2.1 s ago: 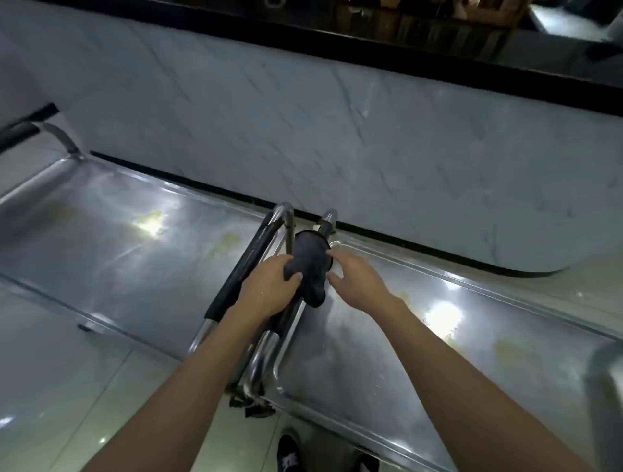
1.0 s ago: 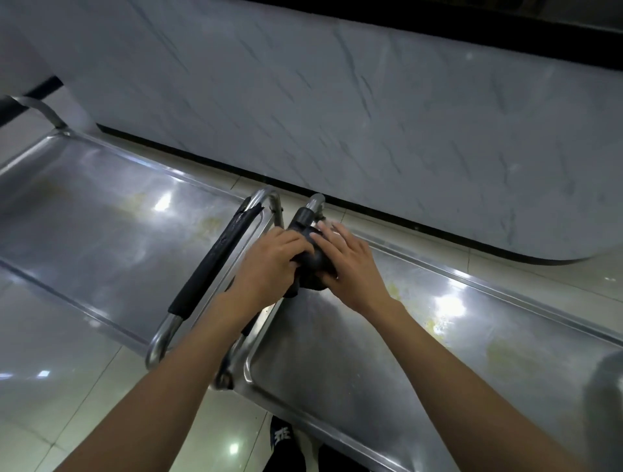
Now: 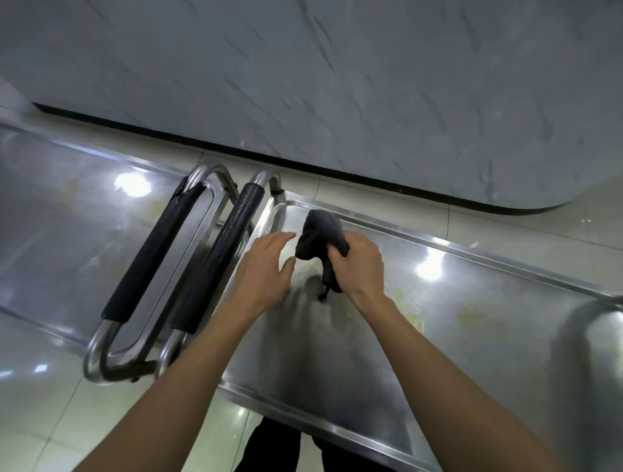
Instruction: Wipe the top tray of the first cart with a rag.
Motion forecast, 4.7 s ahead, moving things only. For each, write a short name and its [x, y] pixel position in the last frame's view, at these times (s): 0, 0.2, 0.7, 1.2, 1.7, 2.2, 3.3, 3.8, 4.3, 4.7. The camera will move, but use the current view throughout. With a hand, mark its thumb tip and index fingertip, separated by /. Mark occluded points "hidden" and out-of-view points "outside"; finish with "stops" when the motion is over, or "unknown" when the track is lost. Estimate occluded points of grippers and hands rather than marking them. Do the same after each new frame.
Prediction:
dark gray rag: [323, 241] [321, 220] [298, 227] [289, 224] [326, 240] [416, 268] [326, 261] [289, 255] [384, 298] [446, 337]
left hand: [291, 257]/[292, 233] [284, 260]/[281, 238] [272, 267]/[270, 252] [267, 278]/[268, 265] [278, 275]/[270, 272] [363, 273]/[358, 262] [272, 292]/[271, 276] [261, 290]/[259, 267] [346, 312]/[347, 291] [370, 317]/[366, 301]
right hand: [332, 245]/[333, 245] [327, 221]/[332, 212] [290, 240]/[295, 215] [275, 228]/[280, 205] [317, 242]/[320, 224] [409, 270]/[414, 249] [316, 267]/[321, 246] [278, 261]/[280, 242] [375, 303]/[379, 280] [439, 340]/[441, 316]

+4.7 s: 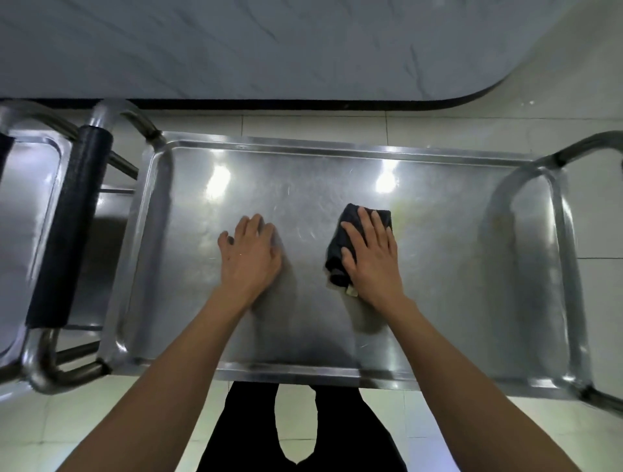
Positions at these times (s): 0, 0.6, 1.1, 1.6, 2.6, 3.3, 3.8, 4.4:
dark gray rag: [357, 242] [263, 241] [156, 229] [228, 248] [343, 285] [187, 287] [162, 292] [355, 314]
left hand: [272, 244]/[268, 228] [177, 284]/[177, 271] [154, 307]/[155, 283] [175, 298]/[169, 280] [272, 302]/[271, 282] [146, 364]/[141, 347] [145, 370]/[138, 346] [301, 361]/[296, 342]
right hand: [349, 248]/[350, 223] [251, 251]/[252, 226] [146, 240]/[141, 216] [218, 259]/[214, 233] [332, 293]/[340, 258] [175, 297]/[176, 266] [153, 305]/[151, 274] [346, 321]/[349, 289]

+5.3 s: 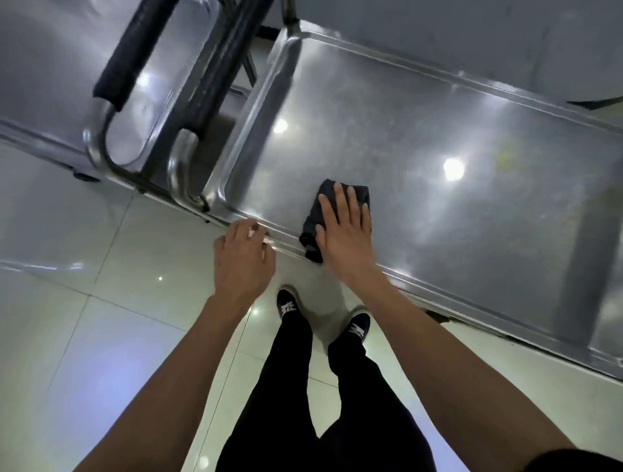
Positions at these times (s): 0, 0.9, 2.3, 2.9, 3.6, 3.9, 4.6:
dark gray rag: [335, 218] [273, 176] [481, 113] [524, 119] outside [610, 168] [504, 160]
left hand: [264, 246]/[264, 237] [238, 225]/[243, 217] [429, 142]/[431, 130] [477, 138]/[477, 126] [526, 149]/[517, 138] [495, 148]/[495, 137] [459, 158]/[462, 143]
right hand: [322, 225]/[328, 196] [263, 182]/[266, 156] [473, 113]/[489, 87] [519, 119]/[532, 93] outside [601, 169]/outside [493, 167]/[510, 136]

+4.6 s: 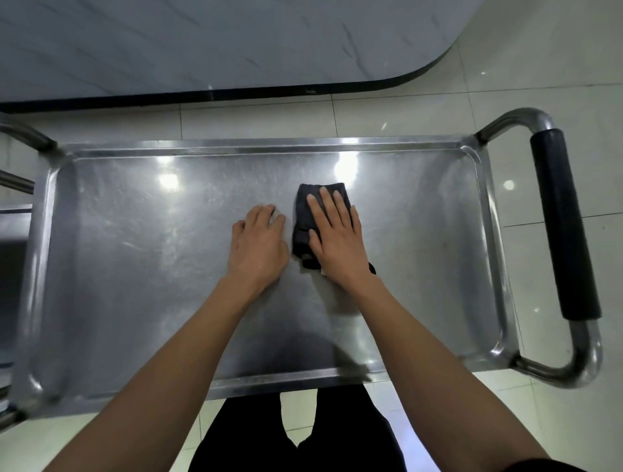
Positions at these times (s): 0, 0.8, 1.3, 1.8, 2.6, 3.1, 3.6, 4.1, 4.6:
dark gray rag: [321, 223] [472, 225] [403, 257] [321, 291] [479, 290] [405, 332] [341, 352] [465, 337] [477, 331]
left hand: [278, 239]/[278, 218] [375, 241]/[371, 225] [308, 277]/[308, 258] [286, 292]/[286, 272] [385, 304]/[380, 286] [308, 346]/[313, 327] [285, 363]/[290, 340] [369, 350]/[370, 330] [419, 325]/[417, 308]
right hand: [314, 232]/[316, 198] [465, 230]/[480, 200] [395, 263]/[408, 231] [313, 303]/[317, 267] [471, 296]/[488, 267] [396, 340]/[409, 308] [333, 363]/[338, 327] [457, 345]/[476, 317] [461, 340]/[496, 314]

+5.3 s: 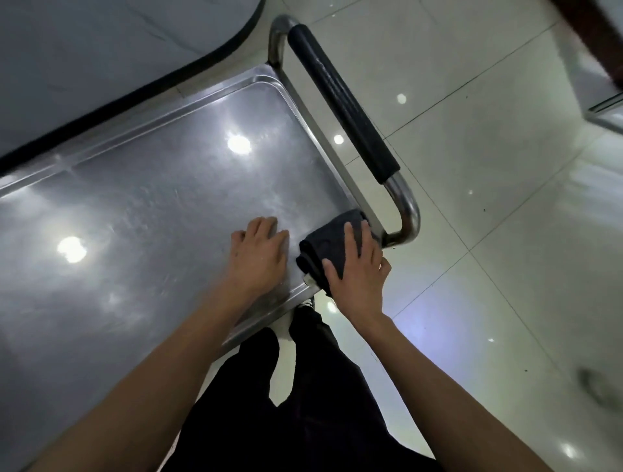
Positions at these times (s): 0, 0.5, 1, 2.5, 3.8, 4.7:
dark gray rag: [336, 247] [330, 220] [279, 131] [321, 255] [244, 155] [271, 258]
left hand: [281, 250]/[281, 236] [275, 219]/[264, 198] [274, 219]/[252, 190] [257, 218]/[235, 191] [212, 220]/[198, 193] [209, 228]/[191, 203]
right hand: [329, 259]/[351, 228] [313, 233]/[324, 203] [262, 140]/[272, 114] [303, 266]/[313, 240] [227, 170]/[232, 143] [252, 274]/[262, 245]

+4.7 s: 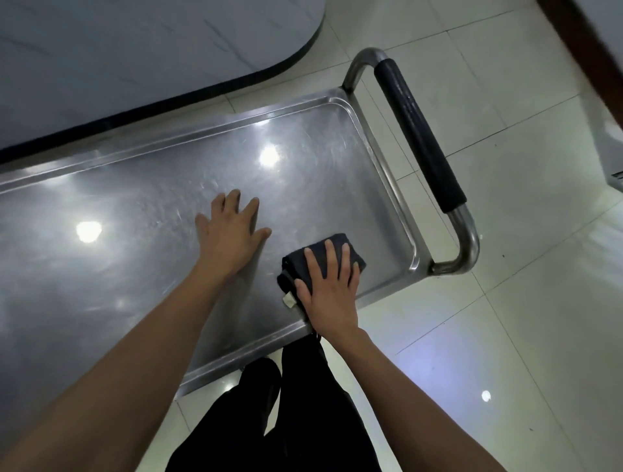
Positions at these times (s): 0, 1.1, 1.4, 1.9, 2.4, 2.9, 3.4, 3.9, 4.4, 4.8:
dark gray rag: [321, 267] [256, 171] [282, 256] [294, 295] [233, 167] [214, 154] [248, 298] [247, 336] [200, 226] [160, 145]
left hand: [268, 229]/[254, 203] [224, 243]/[210, 226] [218, 259]/[208, 231] [219, 259]/[199, 227] [211, 257]/[189, 223] [193, 266]/[175, 232] [174, 296]/[160, 261] [173, 301]/[161, 266] [133, 283]/[122, 252] [133, 281]/[122, 247]
right hand: [301, 279]/[313, 253] [238, 183]/[243, 160] [266, 271]/[272, 243] [274, 307]/[285, 278] [212, 178]/[222, 154] [194, 169]/[201, 146] [228, 315]/[238, 284] [222, 353]/[236, 318] [177, 240]/[188, 212] [134, 155]/[145, 129]

